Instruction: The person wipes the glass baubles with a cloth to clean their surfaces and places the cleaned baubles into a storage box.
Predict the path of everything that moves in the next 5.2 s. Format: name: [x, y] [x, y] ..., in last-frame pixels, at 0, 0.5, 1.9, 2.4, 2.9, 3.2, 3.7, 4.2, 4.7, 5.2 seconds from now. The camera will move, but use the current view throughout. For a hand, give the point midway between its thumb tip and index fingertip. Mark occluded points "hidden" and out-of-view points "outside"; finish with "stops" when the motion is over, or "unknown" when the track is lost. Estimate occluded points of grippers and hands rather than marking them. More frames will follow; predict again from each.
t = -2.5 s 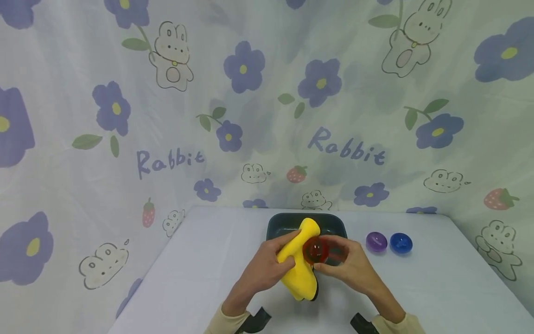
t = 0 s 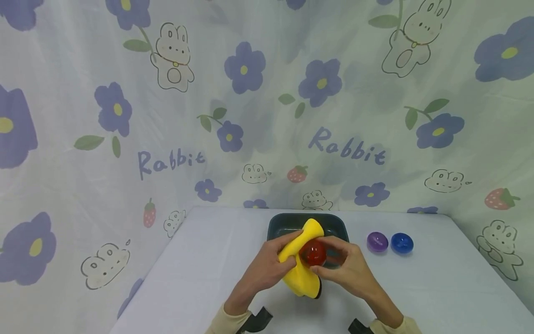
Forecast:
red glass bauble: [314, 253] [315, 246] [314, 254] [315, 249] [319, 245] [321, 244] [319, 249] [314, 255] [315, 247] [321, 243]
right hand: [304, 255] [308, 248] [306, 256] [307, 251] [310, 247] [312, 245] [309, 251] [304, 255] [307, 249] [312, 245]

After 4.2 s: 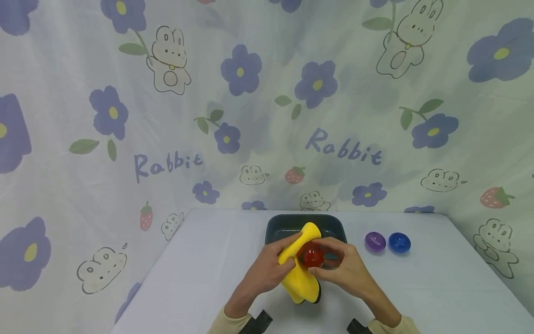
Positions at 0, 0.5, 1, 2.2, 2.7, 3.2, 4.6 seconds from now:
red glass bauble: [311, 256] [312, 247] [318, 244] [310, 250] [314, 244] [315, 247] [309, 255]
right hand: [302, 256] [305, 249] [309, 246] [302, 252] [307, 247] [307, 248] [302, 256]

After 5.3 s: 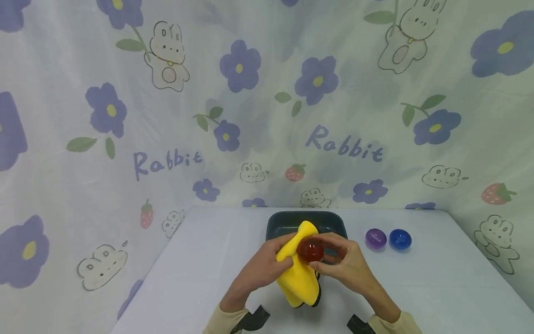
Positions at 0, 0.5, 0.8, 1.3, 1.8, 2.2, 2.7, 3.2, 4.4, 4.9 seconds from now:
yellow cleaning cloth: [298, 271] [295, 270] [295, 268] [286, 264] [276, 271] [269, 281] [262, 288] [258, 292] stops
red glass bauble: [310, 250] [308, 244] [313, 236] [316, 224] [321, 219] [320, 219] [311, 220] [304, 220] [293, 229] [291, 235]
left hand: [290, 250] [287, 250] [283, 247] [266, 244] [254, 253] [245, 262] [238, 272] [232, 279] [231, 283] [231, 283]
right hand: [303, 252] [304, 250] [305, 246] [307, 237] [305, 231] [301, 228] [293, 228] [287, 227] [280, 236] [278, 242]

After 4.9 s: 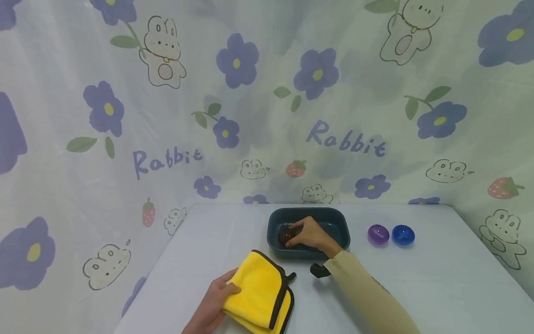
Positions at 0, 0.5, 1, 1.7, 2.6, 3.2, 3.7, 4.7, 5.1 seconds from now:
yellow cleaning cloth: [259, 291] [259, 292] [260, 292] [260, 293] [261, 293] [261, 293] [261, 294] [264, 288] [269, 275]
red glass bauble: [287, 237] [286, 238] [297, 242] stops
blue glass bauble: [403, 235] [403, 235] [403, 235] [403, 235] [403, 235] [403, 235] [403, 238] [370, 231] [348, 231]
left hand: [232, 281] [233, 281] [233, 281] [233, 282] [235, 283] [236, 283] [236, 283] [240, 271] [247, 257]
right hand: [279, 240] [279, 241] [286, 227] [359, 208] [400, 231] [398, 236] [399, 239] [363, 231] [340, 231]

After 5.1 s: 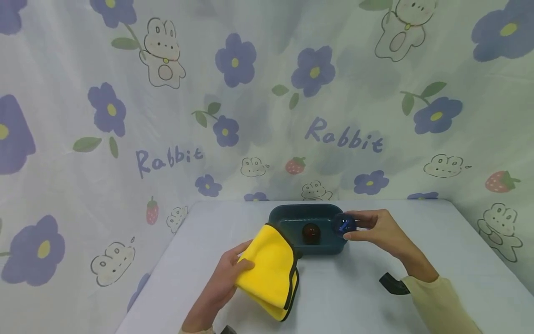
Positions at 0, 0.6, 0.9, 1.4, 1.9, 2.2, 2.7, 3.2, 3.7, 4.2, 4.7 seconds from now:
yellow cleaning cloth: [269, 269] [284, 248] [290, 239] [293, 242] [295, 247] [295, 249] [296, 249] [293, 247] [294, 245] [291, 242] [294, 251]
blue glass bauble: [345, 225] [319, 227] [310, 228] [306, 229] [305, 229] [304, 228] [305, 224] [307, 223] [306, 228] [303, 234] [301, 231]
left hand: [247, 253] [264, 232] [274, 225] [284, 226] [284, 229] [283, 231] [283, 232] [283, 230] stops
right hand: [338, 226] [313, 229] [303, 230] [297, 232] [296, 232] [296, 230] [298, 227] [300, 225] [300, 230] [294, 237] [293, 234]

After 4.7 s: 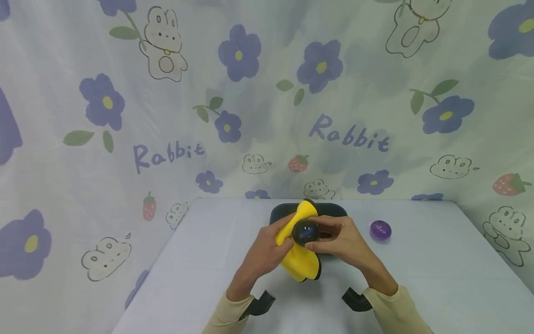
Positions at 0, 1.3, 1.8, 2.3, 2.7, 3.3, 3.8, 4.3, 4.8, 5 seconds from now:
yellow cleaning cloth: [298, 252] [295, 245] [294, 238] [294, 249] [298, 250] [296, 246] [295, 239] [292, 246] [294, 250] [296, 250]
blue glass bauble: [305, 232] [311, 225] [307, 236] [306, 237] [307, 229] [312, 223] [311, 229] [305, 237] [305, 231] [309, 226]

